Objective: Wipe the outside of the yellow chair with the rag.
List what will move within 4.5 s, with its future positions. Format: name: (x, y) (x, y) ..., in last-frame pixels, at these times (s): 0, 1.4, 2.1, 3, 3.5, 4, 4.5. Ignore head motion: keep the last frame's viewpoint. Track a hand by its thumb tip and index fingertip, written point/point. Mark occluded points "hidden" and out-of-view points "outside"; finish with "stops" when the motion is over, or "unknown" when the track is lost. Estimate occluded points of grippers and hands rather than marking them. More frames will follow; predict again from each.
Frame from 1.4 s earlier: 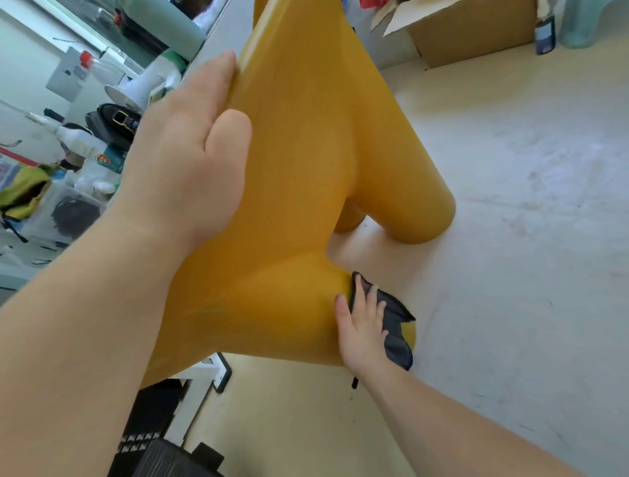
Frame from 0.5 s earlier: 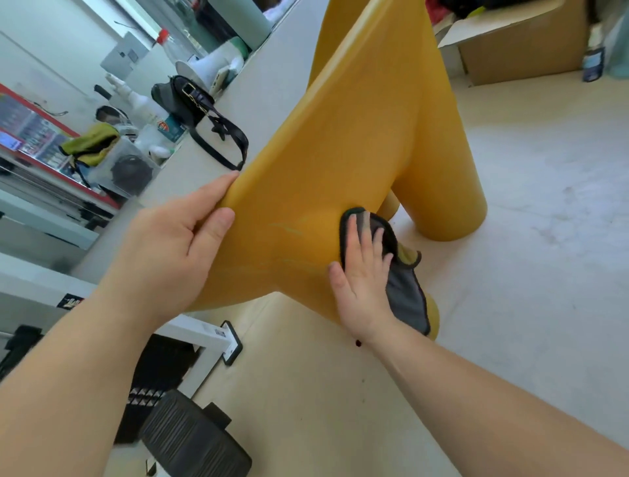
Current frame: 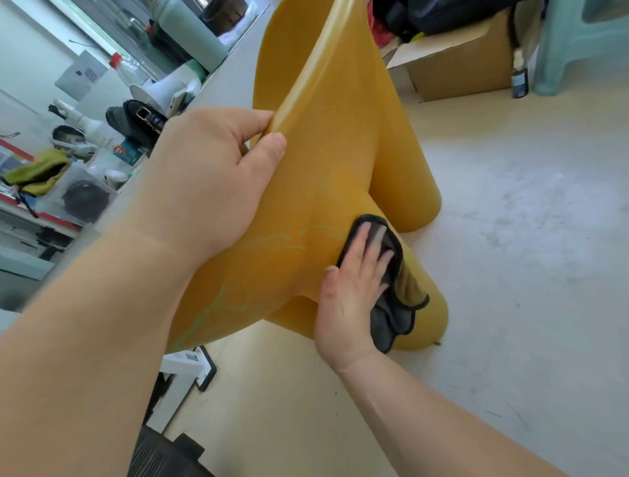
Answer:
dark grey and green rag: (391, 283) (377, 243) (401, 225) (444, 286) (365, 257) (228, 319) (177, 404)
left hand: (278, 127)/(291, 135) (253, 169)/(271, 119) (252, 170)/(272, 123) (341, 118)/(352, 84) (232, 176)/(216, 177) (93, 302)/(88, 300) (168, 370)/(174, 367)
right hand: (333, 260)/(372, 216) (268, 238)/(320, 161) (324, 212)/(349, 153) (418, 243)/(411, 236) (283, 268)/(313, 217) (167, 387)/(180, 309) (157, 422)/(170, 363)

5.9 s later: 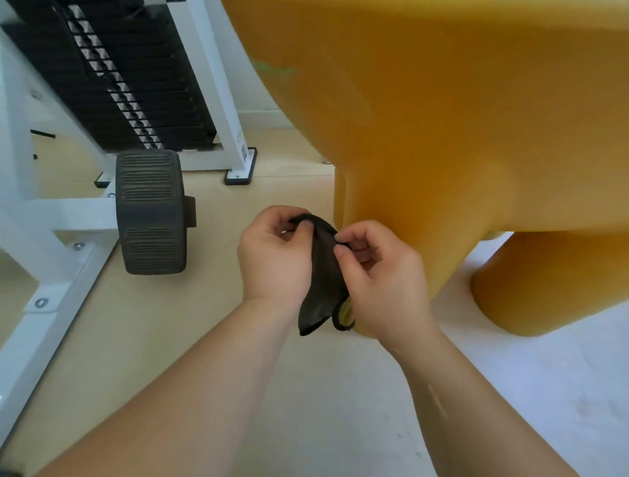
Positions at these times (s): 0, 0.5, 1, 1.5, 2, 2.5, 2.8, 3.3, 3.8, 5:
dark grey and green rag: (322, 275) (347, 228) (326, 191) (249, 179) (241, 146) (228, 121) (230, 185) (230, 160) (226, 139) (206, 95)
left hand: (308, 223)/(313, 211) (343, 195)/(338, 190) (351, 140)/(333, 146) (317, 87)/(247, 91) (276, 50)/(229, 54) (190, 33)/(198, 49) (268, 81)/(219, 92) (205, 73)/(221, 84) (229, 80)/(222, 78) outside/(188, 17)
right hand: (342, 247)/(337, 244) (354, 228)/(352, 228) outside outside/(303, 23) outside/(294, 19) outside/(281, 34) outside/(233, 13) outside/(235, 27) outside outside

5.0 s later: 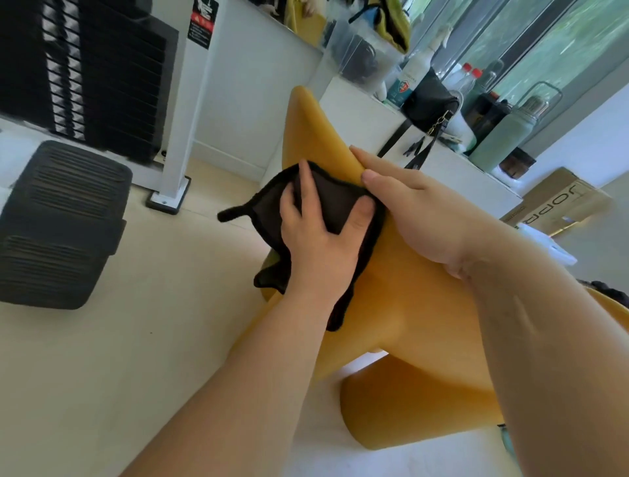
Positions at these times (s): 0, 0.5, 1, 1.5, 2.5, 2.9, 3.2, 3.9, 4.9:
dark grey and green rag: (314, 226) (317, 215) (326, 153) (297, 189) (261, 236) (258, 213) (258, 225) (259, 218) (262, 238)
left hand: (375, 195)/(305, 157) (386, 172)/(316, 132) (346, 121)/(295, 97) (303, 124)/(283, 131) (287, 184)/(268, 167) (269, 158)/(261, 137) (271, 173)/(262, 162) (273, 161)/(263, 152) (287, 207)/(269, 182)
right hand: (364, 167)/(343, 147) (385, 125)/(345, 168) (432, 99)/(344, 167) (364, 206)/(363, 183) (303, 189)/(312, 113) (334, 226)/(318, 156) (309, 190)/(300, 112) (314, 206)/(325, 147) (322, 180)/(330, 133)

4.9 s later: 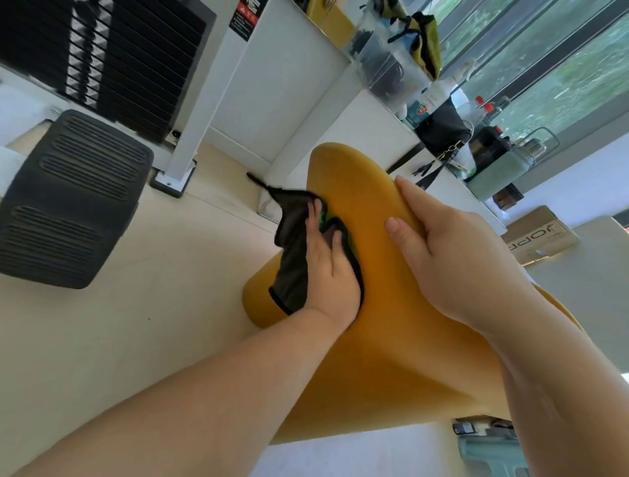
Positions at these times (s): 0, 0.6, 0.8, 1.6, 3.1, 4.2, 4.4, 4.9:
dark grey and green rag: (303, 251) (311, 217) (310, 230) (318, 275) (375, 283) (603, 342) (572, 314) (559, 312)
yellow plastic chair: (403, 329) (403, 329) (403, 329) (403, 329) (403, 329) (449, 319) (436, 321) (450, 314)
left hand: (333, 226)/(315, 197) (357, 169)/(321, 151) (379, 186)/(345, 157) (315, 225)/(322, 230) (359, 219)/(376, 230) (608, 329)/(606, 344) (612, 362)/(591, 368) (564, 350)/(613, 392)
right hand: (392, 217)/(396, 170) (390, 223)/(392, 173) (395, 204)/(381, 180) (393, 201)/(388, 169) (434, 272)/(416, 227) outside/(619, 457) (613, 437)/outside (613, 465)/outside

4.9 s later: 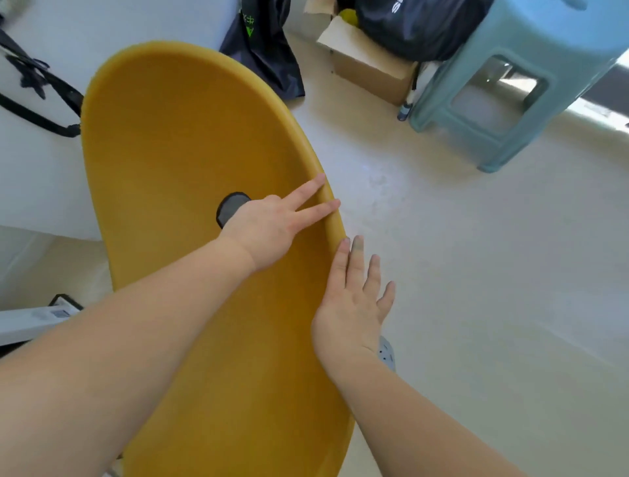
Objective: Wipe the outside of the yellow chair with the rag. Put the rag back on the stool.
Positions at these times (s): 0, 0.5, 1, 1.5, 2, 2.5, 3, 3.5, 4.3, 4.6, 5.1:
dark grey and green rag: (236, 210) (258, 202) (157, 203) (63, 185) outside outside outside outside outside outside hidden
yellow plastic chair: (221, 266) (236, 265) (229, 288) (197, 273) (171, 264) (158, 244) (162, 221) (152, 221) (126, 200) stops
left hand: (277, 221)/(336, 197) (299, 183)/(318, 170) (181, 161)/(189, 128) (77, 129)/(67, 113) outside outside outside outside outside outside outside
right hand: (345, 296)/(357, 240) (351, 259)/(344, 211) (258, 167)/(222, 116) (118, 142)/(98, 85) (59, 177)/(34, 97) (52, 160)/outside (37, 136)/outside (30, 135)/outside outside outside unknown

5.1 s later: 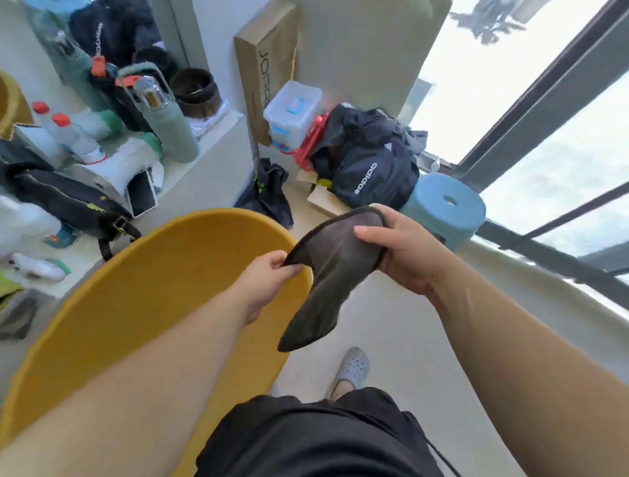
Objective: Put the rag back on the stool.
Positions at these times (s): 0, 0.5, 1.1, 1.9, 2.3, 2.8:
dark grey and green rag: (332, 268) (453, 257) (497, 224) (508, 157) (486, 187) (463, 199)
left hand: (303, 264)/(303, 267) (405, 226)/(416, 231) (473, 196)/(460, 209) (479, 138)/(480, 143) (470, 178)/(470, 181) (462, 189)/(466, 187)
right hand: (351, 230)/(349, 223) (487, 242)/(492, 263) (534, 227)/(528, 226) (546, 169)/(553, 172) (508, 184)/(508, 186) (472, 198)/(464, 202)

